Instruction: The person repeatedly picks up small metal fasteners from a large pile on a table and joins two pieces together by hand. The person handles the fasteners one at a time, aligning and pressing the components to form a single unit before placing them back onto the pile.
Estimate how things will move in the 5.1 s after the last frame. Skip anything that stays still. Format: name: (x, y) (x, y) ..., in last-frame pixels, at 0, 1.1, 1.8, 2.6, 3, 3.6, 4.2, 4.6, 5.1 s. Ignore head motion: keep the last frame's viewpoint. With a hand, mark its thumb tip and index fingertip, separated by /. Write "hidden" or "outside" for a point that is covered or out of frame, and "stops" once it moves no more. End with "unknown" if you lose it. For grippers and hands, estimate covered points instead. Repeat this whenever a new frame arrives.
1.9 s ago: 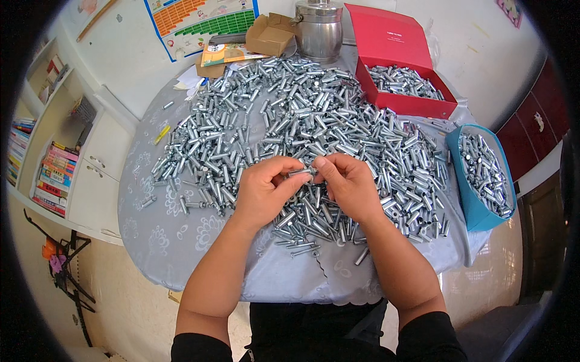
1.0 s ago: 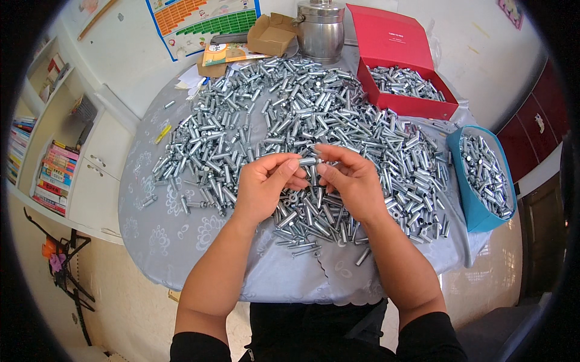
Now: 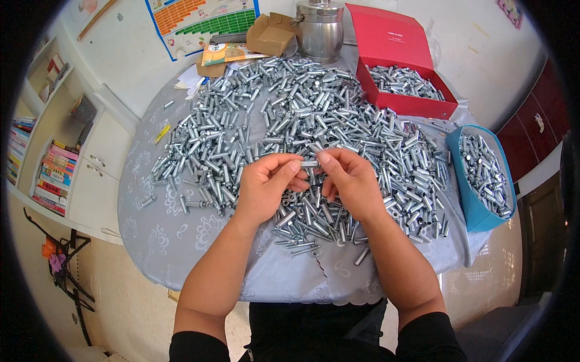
left hand: (294, 163)/(301, 160) (290, 160)/(298, 157) (289, 159)/(297, 154) (294, 162)/(299, 158) (290, 161)/(296, 155) (290, 161)/(291, 156) (253, 144)/(254, 141) (263, 162)/(267, 154) (254, 179)/(245, 175)
right hand: (322, 161)/(317, 156) (321, 160)/(317, 158) (321, 164)/(319, 159) (316, 172)/(317, 163) (322, 163)/(325, 147) (360, 137)/(361, 124) (353, 141)/(354, 132) (340, 150)/(337, 140) (335, 154)/(330, 146)

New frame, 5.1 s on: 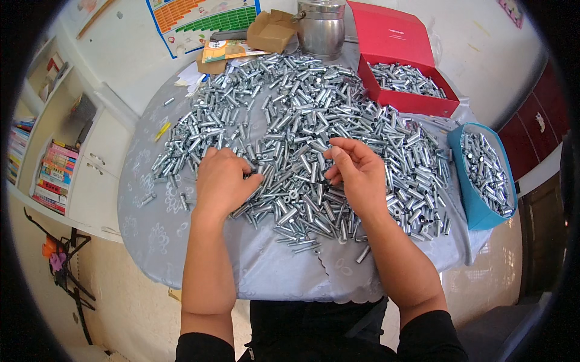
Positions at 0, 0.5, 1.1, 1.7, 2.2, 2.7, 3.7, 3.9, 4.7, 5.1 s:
silver metal sleeve bolt: hidden hidden (278, 177) (304, 162) stops
left hand: (255, 176)/(246, 172) (265, 185)/(255, 178) (288, 182)/(283, 174) (297, 165)/(299, 157) (295, 162)/(298, 156) (295, 162)/(297, 155) (294, 161)/(297, 156) (294, 159)/(297, 156) (289, 154)/(293, 161) (293, 159)/(297, 154)
right hand: (336, 151)/(331, 143) (332, 153)/(328, 145) (331, 155)/(327, 148) (322, 159)/(318, 164) (322, 160)/(318, 154) (323, 156)/(319, 161) (323, 159)/(318, 157) (322, 160)/(318, 157) (316, 172)/(317, 155) (317, 169)/(317, 158)

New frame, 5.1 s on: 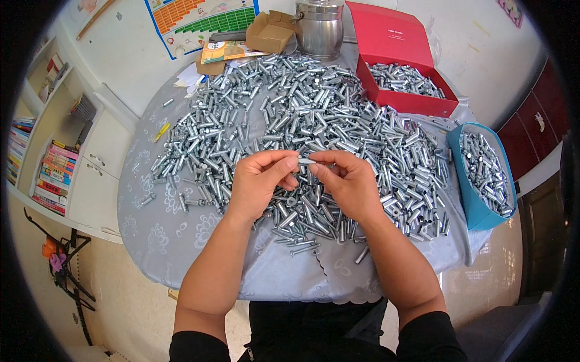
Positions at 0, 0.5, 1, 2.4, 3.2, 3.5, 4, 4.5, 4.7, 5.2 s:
silver metal sleeve bolt: (305, 161) (297, 152) hidden hidden hidden hidden hidden hidden hidden hidden
left hand: (290, 159)/(295, 155) (279, 153)/(284, 149) (262, 144)/(267, 140) (293, 165)/(297, 151) (292, 162)/(296, 156) stops
right hand: (315, 170)/(314, 158) (351, 140)/(353, 130) (337, 151)/(334, 146) (321, 158)/(316, 172) (321, 155)/(318, 159) (322, 156)/(318, 159) (319, 162)/(317, 155) (320, 159)/(317, 157) (320, 162)/(317, 157) (324, 158)/(318, 153)

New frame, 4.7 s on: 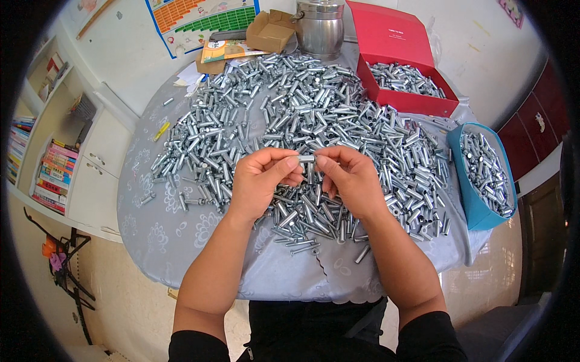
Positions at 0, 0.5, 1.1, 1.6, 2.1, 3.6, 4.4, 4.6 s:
left hand: (291, 159)/(295, 154) (290, 159)/(294, 154) (290, 159)/(295, 154) (291, 161)/(295, 155) (286, 158)/(292, 152) (257, 175)/(247, 172) (288, 166)/(294, 152) (294, 169)/(298, 156)
right hand: (320, 161)/(317, 156) (323, 157)/(317, 153) (321, 160)/(316, 156) (313, 173)/(313, 156) (318, 163)/(318, 157) (345, 144)/(345, 129) (320, 157)/(317, 161) (318, 158)/(317, 170)

